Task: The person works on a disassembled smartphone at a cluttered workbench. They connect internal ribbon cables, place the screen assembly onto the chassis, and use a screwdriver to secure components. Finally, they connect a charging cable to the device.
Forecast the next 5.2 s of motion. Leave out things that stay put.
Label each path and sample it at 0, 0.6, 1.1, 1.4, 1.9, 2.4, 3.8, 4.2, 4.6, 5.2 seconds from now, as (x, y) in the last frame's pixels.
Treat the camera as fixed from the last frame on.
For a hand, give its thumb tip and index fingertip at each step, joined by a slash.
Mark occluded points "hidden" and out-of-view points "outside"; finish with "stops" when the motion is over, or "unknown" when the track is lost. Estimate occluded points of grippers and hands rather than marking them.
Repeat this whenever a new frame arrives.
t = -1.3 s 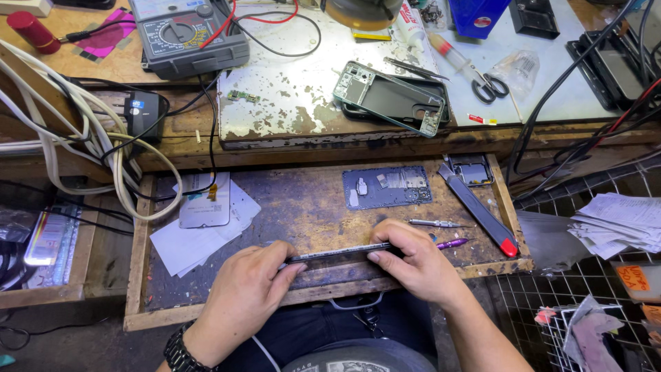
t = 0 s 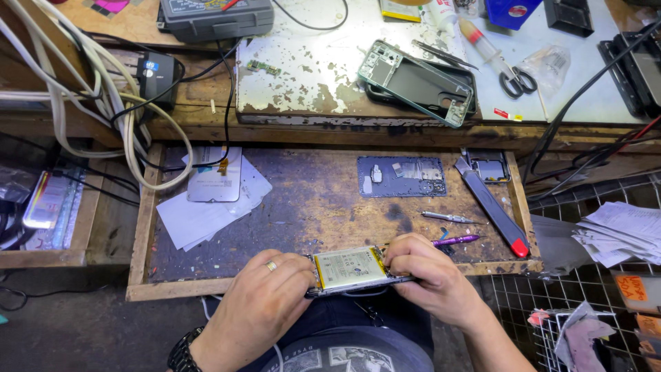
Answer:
opened smartphone with exposed battery: (346, 270) (344, 271) (344, 272) (342, 270) (339, 270) (351, 270) (314, 214) (314, 214) (311, 212) (302, 216)
white charging cable: (277, 351) (275, 350) (278, 355) (277, 356) (274, 354) (276, 356) (310, 303) (309, 305) (307, 305) (320, 287)
left hand: (306, 306)/(311, 284) (307, 303)/(310, 284) (315, 302)/(315, 289) (316, 313)/(301, 270) (311, 313)/(305, 273) (318, 316)/(315, 248) (322, 253)/(320, 237) (322, 253)/(320, 236) (317, 246)/(319, 217) (319, 255)/(316, 226)
right hand: (393, 286)/(395, 271) (393, 290)/(393, 275) (393, 291)/(393, 276) (388, 298)/(390, 278) (372, 303)/(370, 257) (382, 293)/(374, 254) (349, 261)/(343, 253) (349, 260)/(342, 253) (350, 259)/(344, 248) (349, 256)/(354, 243)

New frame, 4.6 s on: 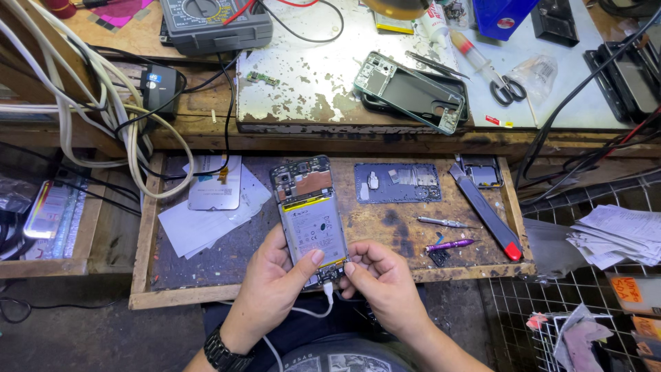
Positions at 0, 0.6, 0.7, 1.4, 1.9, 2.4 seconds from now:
opened smartphone with exposed battery: (311, 220) (302, 224) (302, 223) (306, 224) (307, 223) (310, 235)
white charging cable: (308, 312) (320, 294) (320, 295) (319, 301) (318, 300) (302, 323)
left hand: (317, 253)/(319, 225) (320, 262)/(316, 234) (321, 263)/(317, 235) (322, 264)/(321, 238) (322, 262)/(321, 236) (299, 269)/(314, 222)

